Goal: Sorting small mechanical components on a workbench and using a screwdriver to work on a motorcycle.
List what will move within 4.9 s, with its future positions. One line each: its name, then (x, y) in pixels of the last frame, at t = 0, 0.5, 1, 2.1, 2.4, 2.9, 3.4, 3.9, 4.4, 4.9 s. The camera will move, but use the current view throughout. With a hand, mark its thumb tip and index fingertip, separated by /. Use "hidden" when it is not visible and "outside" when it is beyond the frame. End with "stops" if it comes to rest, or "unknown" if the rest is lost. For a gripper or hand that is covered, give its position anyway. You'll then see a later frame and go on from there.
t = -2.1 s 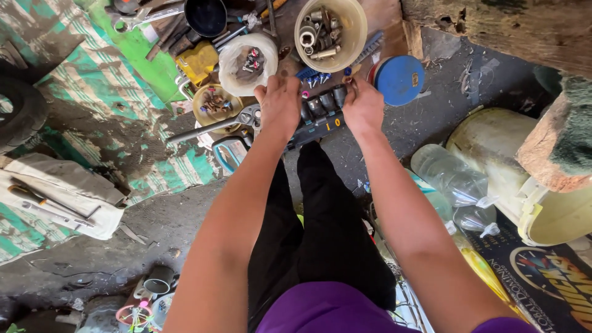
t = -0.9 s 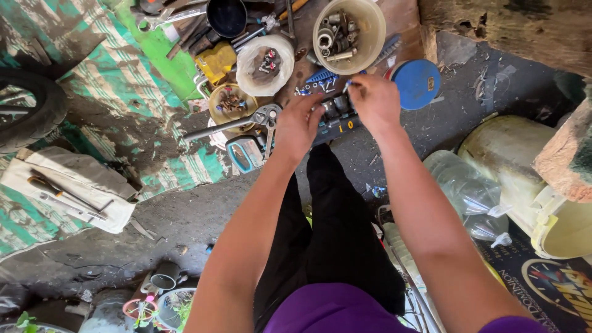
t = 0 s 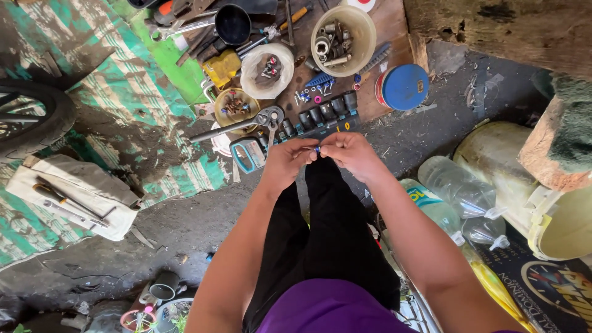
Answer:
left hand: (317, 153)/(316, 141) (310, 157)/(311, 146) (309, 156)/(310, 146) (312, 149)/(312, 147) (310, 150)/(309, 147) (310, 150)/(309, 147) (310, 149)/(310, 146) (309, 144)/(310, 139) stops
right hand: (321, 150)/(320, 145) (321, 156)/(317, 149) (327, 136)/(319, 147) (319, 152)/(317, 144) (329, 131)/(318, 141) (328, 125)/(313, 137) (336, 120)/(315, 136) (336, 121)/(318, 131) (340, 118)/(318, 128) (320, 141)/(315, 137)

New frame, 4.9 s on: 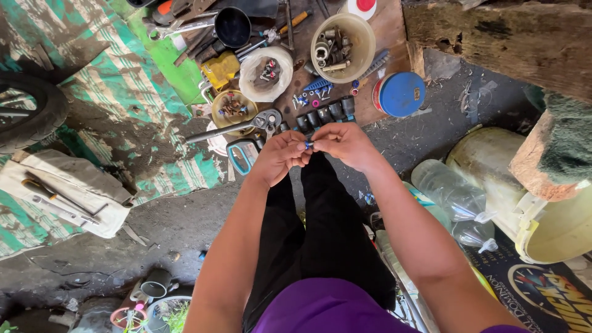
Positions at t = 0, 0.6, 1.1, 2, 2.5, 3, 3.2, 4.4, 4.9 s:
small blue washer: (308, 145) (308, 149) (308, 150) (306, 151) (307, 151) hidden hidden (340, 105) hidden
left hand: (305, 146)/(306, 140) (306, 149)/(309, 141) (307, 151)/(311, 144) (305, 153)/(309, 146) (305, 151)/(310, 145) (307, 134)/(311, 130) (328, 104)/(326, 97) (333, 105)/(336, 100) (327, 106)/(330, 94)
right hand: (317, 145)/(312, 140) (315, 142)/(310, 143) (324, 133)/(314, 146) (314, 151)/(311, 144) (317, 143)/(310, 144) (340, 120)/(341, 113) (354, 104)/(360, 99) (345, 108)/(344, 102) (348, 94)/(351, 91)

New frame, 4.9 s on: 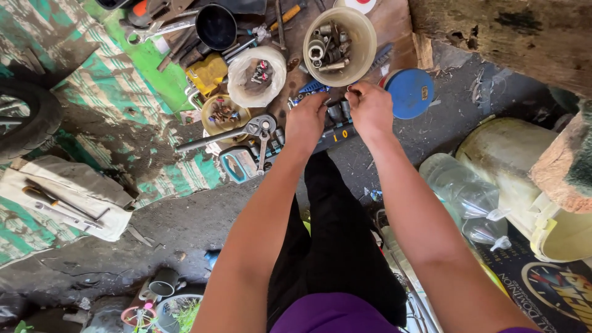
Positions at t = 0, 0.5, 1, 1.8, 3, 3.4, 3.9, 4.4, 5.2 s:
small pink washer: (311, 105) (311, 105) (311, 105) hidden (304, 140) (297, 215) (280, 286) hidden hidden
left hand: (325, 107)/(328, 94) (270, 114)/(282, 107) (294, 109)/(284, 105) (324, 107)/(320, 107) (303, 142)/(306, 141) (293, 204)/(299, 203) (244, 299)/(249, 278) outside/(179, 331) (173, 275)/(183, 288)
right hand: (347, 93)/(351, 89) (352, 92)/(349, 87) (350, 92)/(347, 88) (349, 98)/(352, 96) (337, 130)/(341, 125) (299, 216)/(295, 202) (282, 287)/(274, 272) outside (202, 276)/(197, 266)

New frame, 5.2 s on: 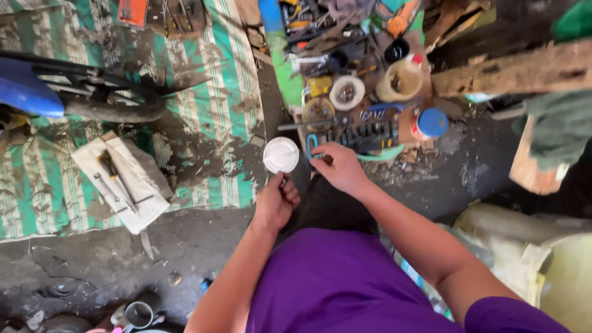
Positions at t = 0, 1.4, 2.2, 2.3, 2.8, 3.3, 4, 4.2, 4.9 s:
yellow and black screwdriver: (115, 177) (115, 177) (115, 177) (115, 177) (115, 177) (115, 177) (115, 177) (115, 177) (81, 186)
left hand: (280, 172)/(288, 178) (309, 143)/(317, 138) (282, 186)/(289, 183) (274, 199)/(278, 198) (238, 260)/(233, 252) (205, 275)/(205, 267) (85, 277)/(94, 284) (78, 257)/(82, 259) (21, 286)/(33, 273)
right hand: (314, 160)/(313, 153) (319, 147)/(316, 145) (275, 191)/(276, 195) (254, 209)/(256, 215) (179, 275)/(181, 294) (163, 267)/(163, 289) (127, 199)/(128, 198) (118, 184)/(121, 186) (81, 194)/(90, 199)

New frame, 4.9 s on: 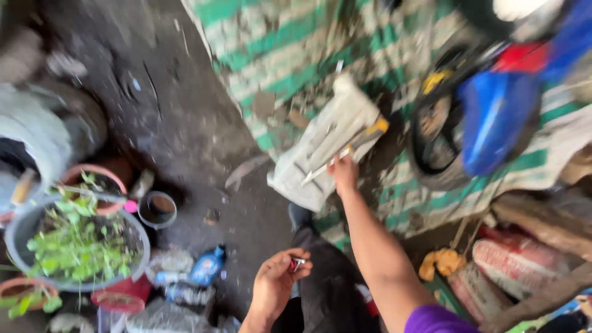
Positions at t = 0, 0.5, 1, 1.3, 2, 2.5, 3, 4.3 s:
yellow and black screwdriver: (346, 152) (361, 37) hidden hidden hidden hidden hidden hidden
left hand: (288, 256)/(304, 253) (110, 197)/(128, 178) outside outside unknown
right hand: (336, 155)/(333, 166) (326, 63)/(334, 36) unknown

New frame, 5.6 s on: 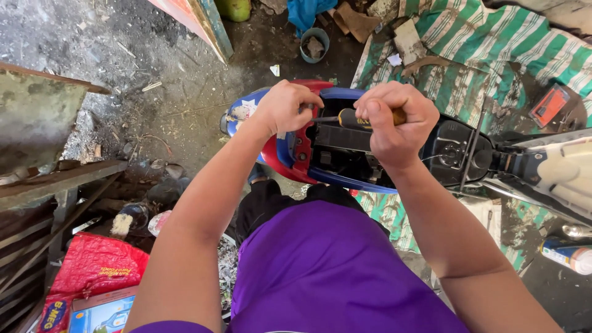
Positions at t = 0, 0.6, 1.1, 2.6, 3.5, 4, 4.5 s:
yellow and black screwdriver: (348, 117) (342, 116) (335, 120) (359, 126) (359, 124) (359, 123) (357, 129)
left hand: (309, 109)/(323, 106) (301, 90)/(285, 96) (288, 82)/(275, 105) (325, 123)/(335, 115) (324, 121)/(330, 115) (324, 124)/(328, 117) (327, 126)/(325, 119)
right hand: (368, 99)/(373, 117) (364, 113)/(365, 129) (349, 128)/(368, 105) (380, 134)/(377, 110) (372, 131)/(370, 117) (369, 135)/(373, 119) (374, 135)/(361, 122)

